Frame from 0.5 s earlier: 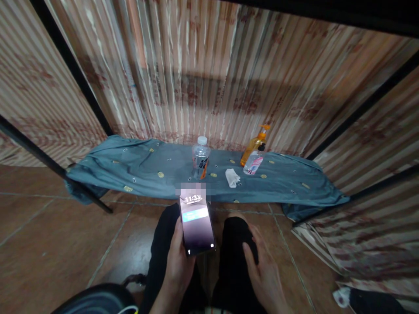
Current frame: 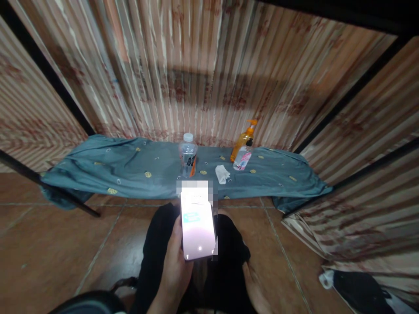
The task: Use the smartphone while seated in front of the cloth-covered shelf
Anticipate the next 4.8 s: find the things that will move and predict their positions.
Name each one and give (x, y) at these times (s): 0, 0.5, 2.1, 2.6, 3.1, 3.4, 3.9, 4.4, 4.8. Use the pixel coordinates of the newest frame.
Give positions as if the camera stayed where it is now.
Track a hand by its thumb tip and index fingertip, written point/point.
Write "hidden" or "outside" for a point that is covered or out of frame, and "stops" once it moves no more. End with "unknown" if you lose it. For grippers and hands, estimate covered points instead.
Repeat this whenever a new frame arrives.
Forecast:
right hand: (242, 258)/(238, 251) (213, 241)/(212, 211) unknown

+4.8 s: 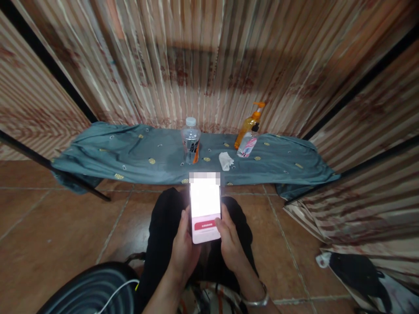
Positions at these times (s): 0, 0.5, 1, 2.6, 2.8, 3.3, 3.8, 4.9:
smartphone: (206, 210) (203, 212) (206, 216) (205, 212) (204, 212) (203, 212) (203, 213) (198, 203)
left hand: (186, 207)/(201, 202) (185, 211)/(197, 203) (192, 216)/(200, 210) (189, 213)/(194, 208) (189, 211)/(195, 206) (188, 211)/(194, 206) (188, 214)/(194, 212) (181, 202)/(192, 200)
right hand: (214, 217)/(207, 201) (220, 196)/(213, 180) (217, 195)/(208, 192) (213, 214)/(204, 211) (213, 213)/(203, 211) (214, 214)/(204, 209) (213, 217)/(205, 208) (210, 224)/(206, 203)

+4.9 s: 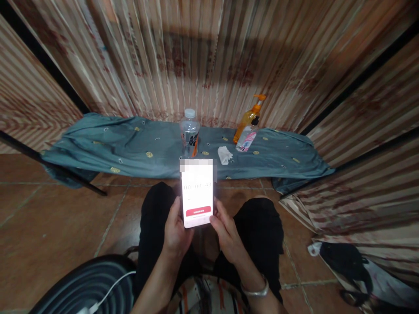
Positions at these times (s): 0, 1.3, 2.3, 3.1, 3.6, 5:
smartphone: (198, 195) (197, 197) (197, 198) (206, 202) (201, 201) (201, 202)
left hand: (181, 194)/(191, 193) (180, 196)/(194, 195) (182, 196)/(196, 194) (189, 200)/(201, 200) (186, 199)/(199, 197) (185, 200)/(197, 194)
right hand: (209, 217)/(206, 196) (207, 215)/(200, 202) (209, 216)/(200, 204) (201, 209)/(209, 191) (207, 211)/(206, 196) (226, 200)/(218, 195)

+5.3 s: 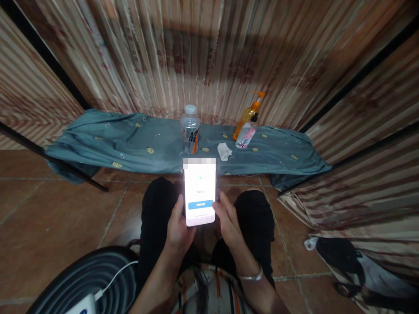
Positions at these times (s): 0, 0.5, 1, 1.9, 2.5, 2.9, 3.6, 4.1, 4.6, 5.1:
right hand: (211, 201)/(205, 188) (205, 205)/(202, 193) (210, 204)/(204, 192) (212, 192)/(204, 185) (213, 192)/(205, 180) (210, 198)/(203, 187) (206, 198)/(199, 188) (207, 199)/(199, 190) (207, 197)/(199, 192) (207, 197)/(200, 195)

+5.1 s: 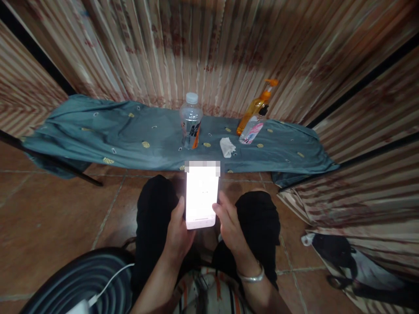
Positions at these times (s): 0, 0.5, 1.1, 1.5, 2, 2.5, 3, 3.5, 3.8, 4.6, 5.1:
right hand: (211, 204)/(203, 201) (211, 205)/(205, 202) (213, 210)/(207, 190) (208, 214)/(206, 190) (206, 212)/(209, 195) (206, 211)/(208, 197) (208, 209)/(207, 193) (210, 208)/(206, 199) (209, 210)/(205, 200) (206, 212)/(202, 200) (209, 210)/(204, 203)

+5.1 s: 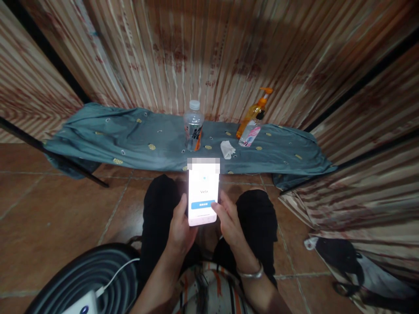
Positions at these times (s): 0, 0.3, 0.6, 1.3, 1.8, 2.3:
right hand: (210, 203)/(205, 197) (210, 203)/(205, 200) (208, 204)/(203, 198) (210, 194)/(205, 188) (218, 178)/(208, 173) (218, 182)/(209, 177)

